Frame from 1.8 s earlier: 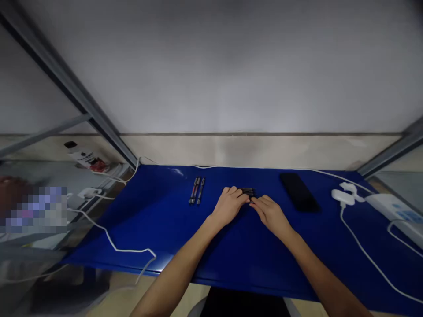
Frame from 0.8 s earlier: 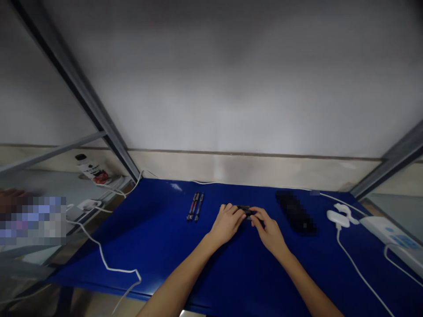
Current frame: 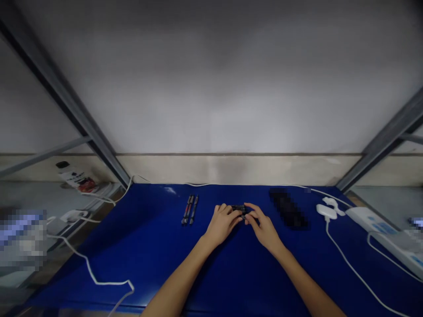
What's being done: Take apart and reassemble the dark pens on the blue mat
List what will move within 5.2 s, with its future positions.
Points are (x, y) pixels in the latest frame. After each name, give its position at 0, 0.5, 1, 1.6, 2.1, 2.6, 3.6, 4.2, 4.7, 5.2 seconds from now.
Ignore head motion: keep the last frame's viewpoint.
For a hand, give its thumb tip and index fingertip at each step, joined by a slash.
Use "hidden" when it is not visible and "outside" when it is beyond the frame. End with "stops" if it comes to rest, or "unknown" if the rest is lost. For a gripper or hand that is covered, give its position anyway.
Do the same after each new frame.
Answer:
dark gel pen: (238, 214) (238, 213) (239, 212) (230, 210) (233, 210) stops
translucent pen cap: (250, 215) (252, 217) (252, 216) (264, 209) (255, 211) (254, 209) stops
left hand: (241, 219)/(243, 214) (240, 218)/(242, 214) (238, 214)/(238, 213) (226, 205)/(226, 208) (236, 210)/(232, 211) (235, 209)/(234, 211) (234, 208)/(233, 214) stops
right hand: (248, 216)/(244, 204) (247, 217)/(244, 205) (247, 217)/(244, 206) (260, 207)/(262, 206) (264, 205)/(257, 216) (253, 211)/(254, 218) (254, 210)/(254, 213) (253, 211)/(253, 216) (253, 211)/(253, 221) (252, 212)/(252, 218)

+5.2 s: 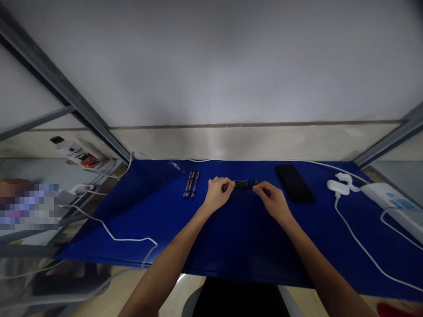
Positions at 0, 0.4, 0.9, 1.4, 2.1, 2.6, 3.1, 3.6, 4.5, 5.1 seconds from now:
left hand: (233, 182)/(232, 189) (233, 182)/(232, 189) (232, 180)/(231, 187) (233, 181)/(232, 188) (236, 182)/(233, 188) (234, 180)/(233, 188) (234, 181)/(234, 188) (234, 182)/(233, 188) (234, 181)/(232, 188) (243, 192)/(241, 191)
right hand: (255, 186)/(254, 192) (255, 186)/(254, 190) (254, 187)/(254, 187) (253, 188)/(253, 188) (255, 186)/(253, 189) (255, 186)/(254, 190) (257, 184)/(255, 193) (255, 185)/(254, 192) (256, 185)/(254, 193) (247, 192)/(247, 198)

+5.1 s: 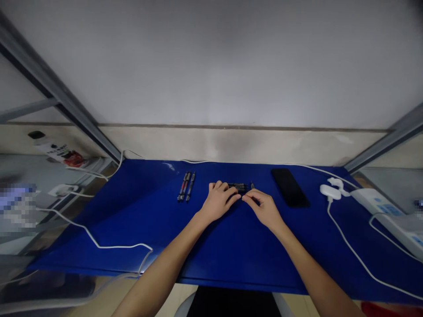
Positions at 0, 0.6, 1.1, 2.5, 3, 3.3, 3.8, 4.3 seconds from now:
translucent pen cap: (252, 187) (255, 186) (256, 183) (248, 196) (250, 200) (248, 198) (245, 194) (242, 190)
left hand: (240, 196)/(238, 195) (234, 189)/(233, 189) (233, 187)/(232, 188) (243, 198)/(243, 193) (241, 196)/(239, 198) (244, 201)/(242, 197) (242, 198)/(241, 193) (235, 185)/(236, 186)
right hand: (244, 196)/(244, 202) (256, 191)/(260, 182) (261, 184)/(261, 183) (247, 194)/(250, 203) (243, 200)/(243, 202) (245, 198)/(245, 205) (246, 197)/(247, 205) (245, 195)/(237, 191)

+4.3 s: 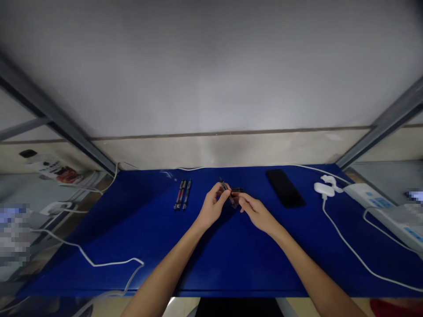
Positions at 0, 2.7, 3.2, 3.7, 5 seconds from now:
translucent pen cap: (237, 195) (250, 193) (249, 193) (249, 194) (246, 191)
right hand: (240, 199)/(232, 196) (272, 177)/(272, 187) (271, 176)/(272, 186) (271, 177)/(273, 186) (266, 176)/(267, 185)

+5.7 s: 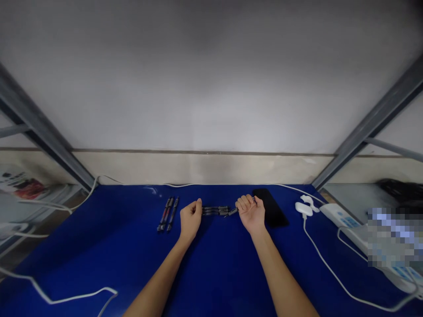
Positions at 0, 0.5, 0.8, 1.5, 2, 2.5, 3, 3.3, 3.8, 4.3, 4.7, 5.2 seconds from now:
dark gel pen: (214, 214) (214, 214) (214, 214) (214, 214) (214, 213) (214, 213) (212, 199) (202, 198) (182, 201) (180, 206) (177, 206) (176, 207)
translucent pen cap: (233, 212) (233, 212) (232, 212) (231, 212) (230, 213) (229, 212) (226, 198) (213, 207) (185, 193) (182, 200) (178, 200) (178, 201)
left hand: (200, 200)/(199, 216) (201, 200)/(200, 216) (204, 201)/(201, 216) (205, 207)/(215, 221) (205, 203)/(225, 222) (222, 209)/(226, 224) (206, 197)/(209, 205) (199, 194)/(201, 193) (186, 198)/(185, 200) (182, 204)/(180, 207) (178, 205)/(174, 204) (176, 205)/(170, 198)
right hand: (253, 196)/(254, 205) (253, 195)/(254, 204) (254, 194)/(254, 204) (253, 193)/(253, 204) (251, 193)/(252, 204) (254, 191)/(250, 204) (240, 193)/(229, 197) (216, 207)/(215, 221) (217, 207)/(220, 220) (218, 208)/(222, 220) (219, 209)/(224, 218) (219, 216)/(218, 216)

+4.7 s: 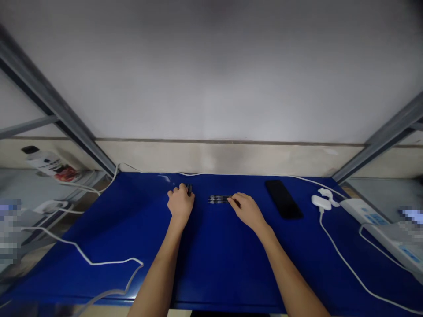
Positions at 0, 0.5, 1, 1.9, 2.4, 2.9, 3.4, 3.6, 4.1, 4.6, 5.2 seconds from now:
dark gel pen: (221, 202) (220, 203) (219, 206) (218, 203) (217, 201) (218, 200) (219, 199) (220, 200) (213, 197) stops
translucent pen cap: hidden hidden hidden hidden (231, 199) (233, 199) (234, 199) (235, 198) (254, 192) (236, 193) (233, 196)
left hand: (191, 193)/(187, 192) (189, 193)/(183, 186) (217, 194)/(215, 189) (222, 197)/(221, 202) (221, 195)/(220, 200) (223, 196)/(222, 200) (223, 196)/(222, 199) (224, 196)/(222, 199) (212, 191)/(210, 199) (219, 190)/(210, 200) (215, 187)/(208, 200)
right hand: (230, 198)/(235, 207) (230, 205)/(229, 205) (229, 206)/(228, 206) (228, 200)/(223, 199) (228, 199)/(227, 192) (231, 197)/(231, 185) (229, 200)/(233, 181) (232, 195)/(234, 182) (249, 190)/(250, 189) (242, 187)/(240, 199) (236, 191)/(234, 199)

